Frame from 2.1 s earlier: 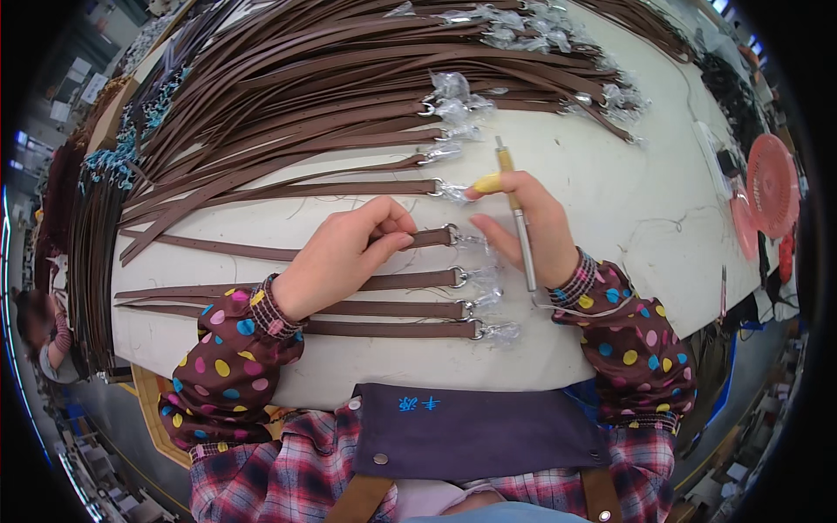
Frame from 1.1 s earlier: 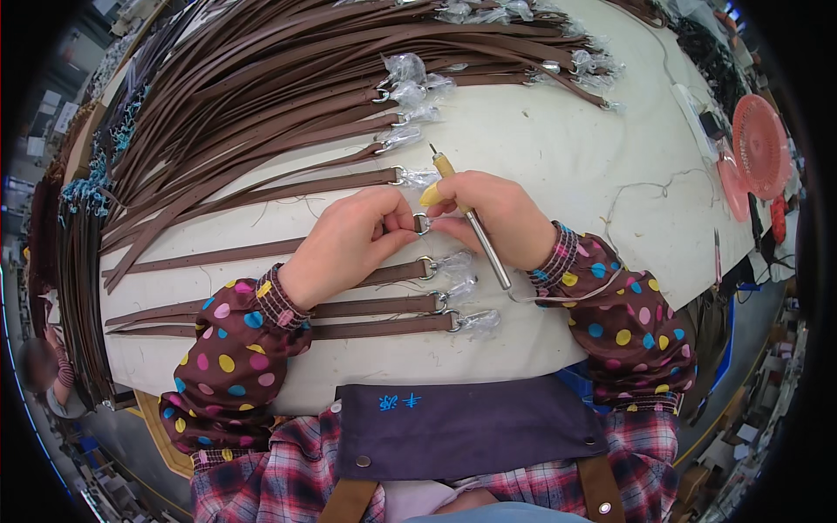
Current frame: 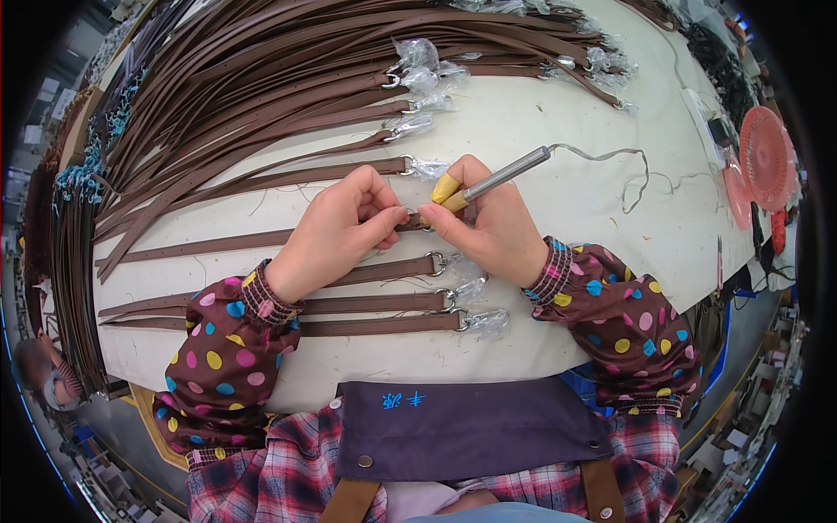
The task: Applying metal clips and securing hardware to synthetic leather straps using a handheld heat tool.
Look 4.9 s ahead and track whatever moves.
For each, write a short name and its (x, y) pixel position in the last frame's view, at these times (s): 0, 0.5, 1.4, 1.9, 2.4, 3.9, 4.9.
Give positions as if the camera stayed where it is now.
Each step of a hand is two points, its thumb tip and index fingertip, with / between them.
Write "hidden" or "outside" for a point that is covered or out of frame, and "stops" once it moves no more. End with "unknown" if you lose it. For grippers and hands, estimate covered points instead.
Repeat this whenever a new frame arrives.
handheld heat tool: (487, 184) (485, 185) (488, 177) (481, 177) (487, 178) (484, 186) (513, 177)
right hand: (424, 213)/(448, 196) (422, 213)/(447, 196) (422, 202)/(447, 186) (420, 203)/(445, 190) (425, 201)/(449, 187) (422, 215)/(445, 203) (448, 189)/(466, 182)

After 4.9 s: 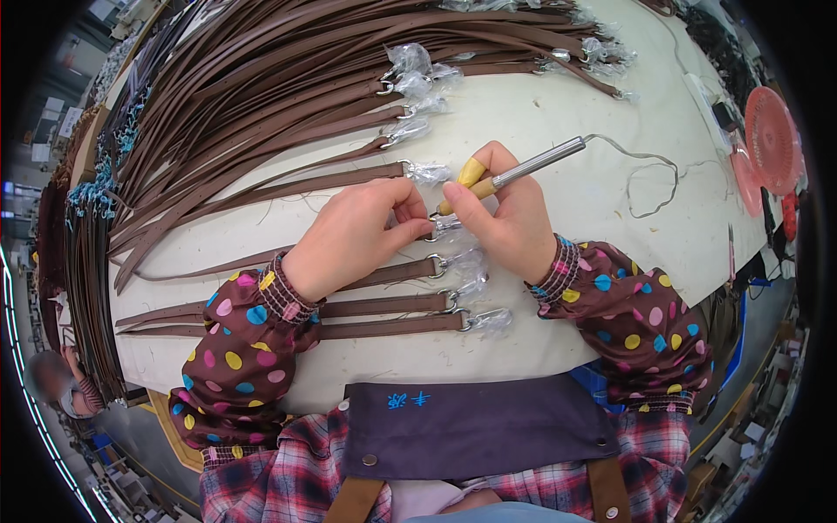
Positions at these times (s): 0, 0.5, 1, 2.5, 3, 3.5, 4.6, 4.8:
handheld heat tool: (510, 175) (492, 181) (486, 183) (483, 184) (486, 182) (484, 183) (480, 238) (479, 227)
left hand: (424, 227)/(414, 210) (401, 210)/(391, 214) (399, 212)/(389, 213) (396, 222)/(385, 219) unknown
right hand: (446, 190)/(465, 183) (427, 208)/(448, 194) (424, 212)/(448, 197) (423, 212)/(446, 197) (424, 210)/(447, 197) (423, 211)/(447, 196) (445, 230)/(440, 212) (444, 226)/(441, 203)

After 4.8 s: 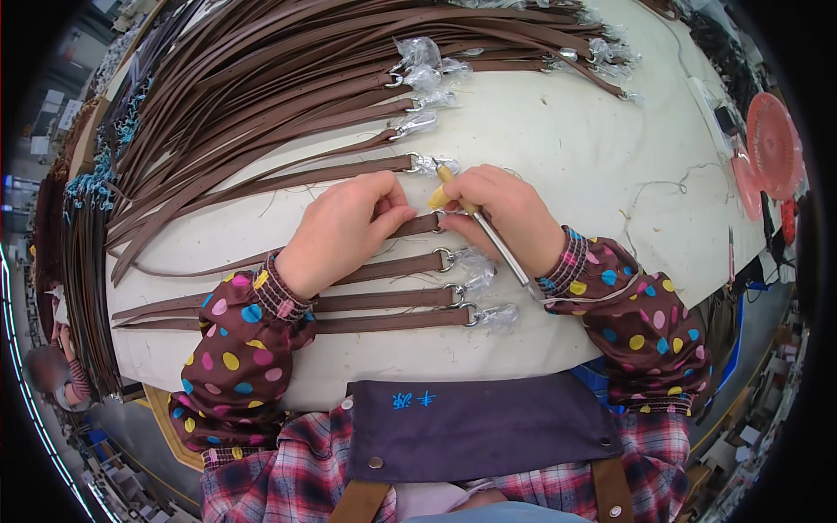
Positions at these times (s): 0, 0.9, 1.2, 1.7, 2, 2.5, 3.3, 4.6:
handheld heat tool: (484, 225) (485, 227) (492, 226) (489, 226) (501, 202) (494, 204) (500, 229) (493, 213)
brown strap with metal clip: (265, 258) (272, 248) (268, 255) (263, 260) (266, 241) (265, 246) (256, 272) (261, 268)
brown strap with metal clip: (267, 184) (267, 184) (267, 184) (267, 184) (267, 184) (267, 184) (267, 184) (267, 249)
brown strap with metal clip: (201, 299) (201, 299) (201, 299) (201, 299) (201, 299) (201, 299) (256, 296) (340, 294)
brown strap with metal clip: (330, 303) (330, 303) (330, 303) (330, 303) (330, 303) (330, 303) (250, 311) (335, 319)
brown strap with metal clip: (327, 326) (327, 326) (327, 326) (327, 326) (327, 326) (327, 326) (247, 329) (329, 340)
left hand: (407, 215)/(391, 210) (390, 233)/(391, 211) (401, 235)/(393, 215) (413, 228)/(408, 210) (404, 221)/(404, 202) (404, 210)/(404, 210) (403, 326)/(421, 260) (391, 238)/(385, 222)
right hand: (448, 223)/(446, 200) (451, 220)/(448, 203) (453, 216)/(449, 201) (454, 216)/(449, 199) (456, 199)/(453, 178) (450, 198)/(449, 179) (456, 219)/(455, 201) (462, 228)/(451, 194)

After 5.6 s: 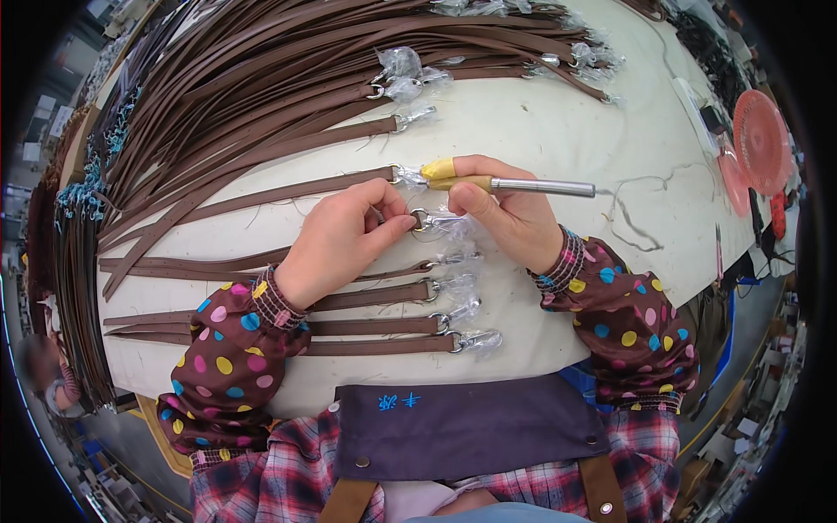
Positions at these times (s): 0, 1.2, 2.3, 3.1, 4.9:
handheld heat tool: (513, 184) (479, 193) (480, 187) (494, 184) (477, 197)
left hand: (404, 227)/(394, 219) (395, 219)/(382, 217) (391, 210)/(379, 212) (384, 225)/(368, 212) (392, 228)/(380, 227)
right hand: (449, 192)/(434, 168) (417, 221)/(439, 206) (416, 212)/(438, 197) (421, 206)/(442, 193) (413, 220)/(436, 209)

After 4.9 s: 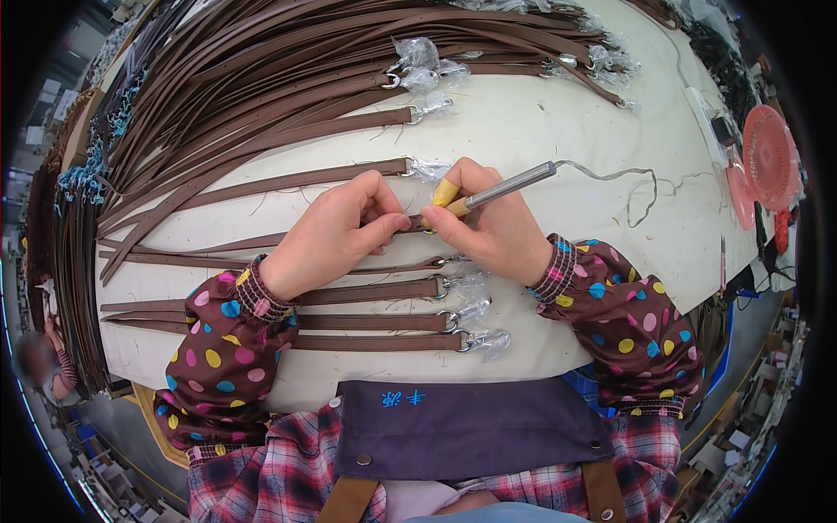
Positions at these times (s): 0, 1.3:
left hand: (403, 221)/(390, 219) (402, 196)/(390, 201)

